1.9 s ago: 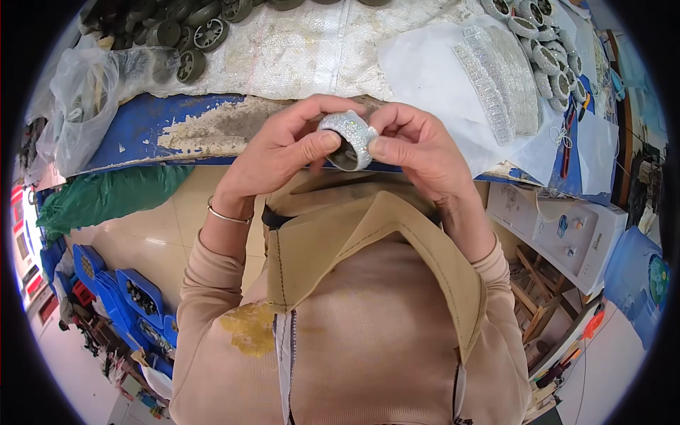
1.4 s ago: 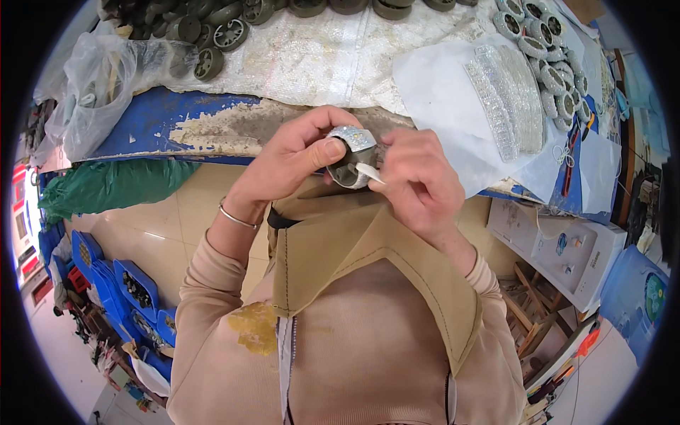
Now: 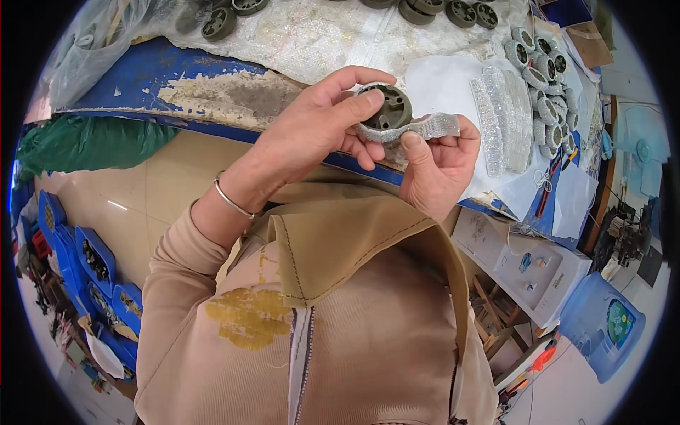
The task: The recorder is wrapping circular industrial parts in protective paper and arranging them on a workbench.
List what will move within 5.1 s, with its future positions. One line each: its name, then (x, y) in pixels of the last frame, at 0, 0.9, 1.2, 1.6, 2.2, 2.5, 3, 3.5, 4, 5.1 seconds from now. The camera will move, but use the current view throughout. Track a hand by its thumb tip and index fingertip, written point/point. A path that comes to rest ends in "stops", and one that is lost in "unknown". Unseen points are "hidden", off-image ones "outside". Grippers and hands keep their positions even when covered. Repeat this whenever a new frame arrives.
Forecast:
dark olive plastic wheel: (382, 110) (381, 113) (373, 118) (360, 104) (362, 122) (366, 126) (369, 125) (358, 139) (357, 145) (359, 153)
glittery silver wrapping strip: (404, 132) (392, 140) (394, 141) (381, 131) (386, 141) (388, 143) (387, 144) (378, 157) (375, 154) (373, 148)
left hand: (377, 93)/(392, 85) (381, 154)/(389, 78) (379, 159)/(385, 80) (367, 137)/(370, 79) (367, 163)/(379, 96) (365, 164)/(386, 96) (375, 159)/(385, 90) (365, 166)/(382, 102) (372, 174)/(388, 117) (361, 169)/(393, 127)
right hand: (404, 138)/(445, 115) (411, 140)/(429, 130) (399, 141)/(418, 131) (388, 158)/(400, 158) (394, 134)/(408, 119) (390, 138)/(400, 123) (385, 147)/(397, 138) (379, 160)/(386, 137) (379, 154)/(388, 142) (378, 156)/(401, 140)

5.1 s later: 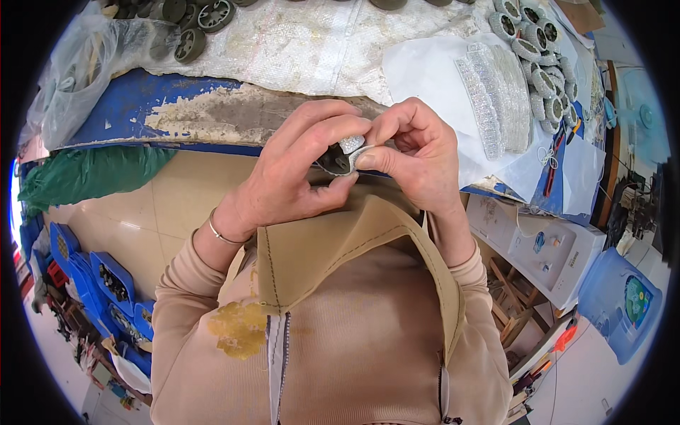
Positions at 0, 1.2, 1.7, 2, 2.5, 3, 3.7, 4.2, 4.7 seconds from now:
dark olive plastic wheel: (339, 156) (341, 135) (350, 143) (338, 129) (346, 123) (339, 132) (323, 164) (310, 159) (308, 148)
glittery silver wrapping strip: (353, 149) (360, 122) (359, 125) (344, 108) (365, 131) (354, 134) (341, 154) (328, 156) (327, 140)
left hand: (345, 171)/(369, 124) (356, 153)/(370, 99) (348, 133)/(370, 105) (337, 125)/(350, 93) (302, 88)/(333, 70) (341, 151)/(329, 87) (324, 115)/(358, 150) (319, 122)/(346, 142) (299, 101)/(337, 125)
right hand: (359, 155)/(381, 137) (365, 141)/(352, 90) (372, 133)/(350, 109) (356, 138)/(346, 97) (340, 164)/(352, 86) (329, 159)/(351, 100) (369, 130)/(334, 113) (366, 128)/(322, 109) (348, 134)/(315, 104)

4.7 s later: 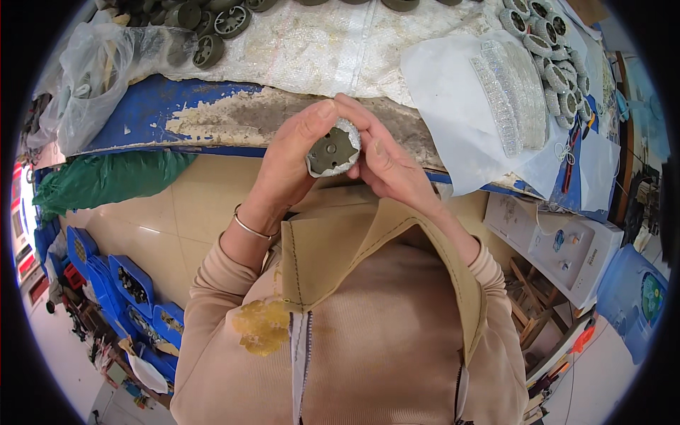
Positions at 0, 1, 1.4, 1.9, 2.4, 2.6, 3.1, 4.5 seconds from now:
dark olive plastic wheel: (333, 149) (348, 138) (347, 144) (351, 141) (355, 148) (361, 151) (355, 152) (339, 135)
glittery silver wrapping strip: (352, 140) (332, 145) (331, 138) (334, 139) (338, 143) (350, 138) (350, 167) (326, 152)
left hand: (323, 103)/(361, 126) (308, 92)/(369, 116) (300, 106)/(350, 112) (301, 105)/(360, 111) (304, 108)/(368, 110) (319, 111)/(377, 117) (342, 110)/(375, 126) (322, 89)/(364, 113)
right hand: (372, 134)/(337, 106) (338, 177)/(369, 90) (339, 170)/(341, 115) (340, 166)/(345, 113) (344, 161)/(349, 115) (349, 158)/(351, 113) (371, 134)/(345, 116) (362, 158)/(363, 94)

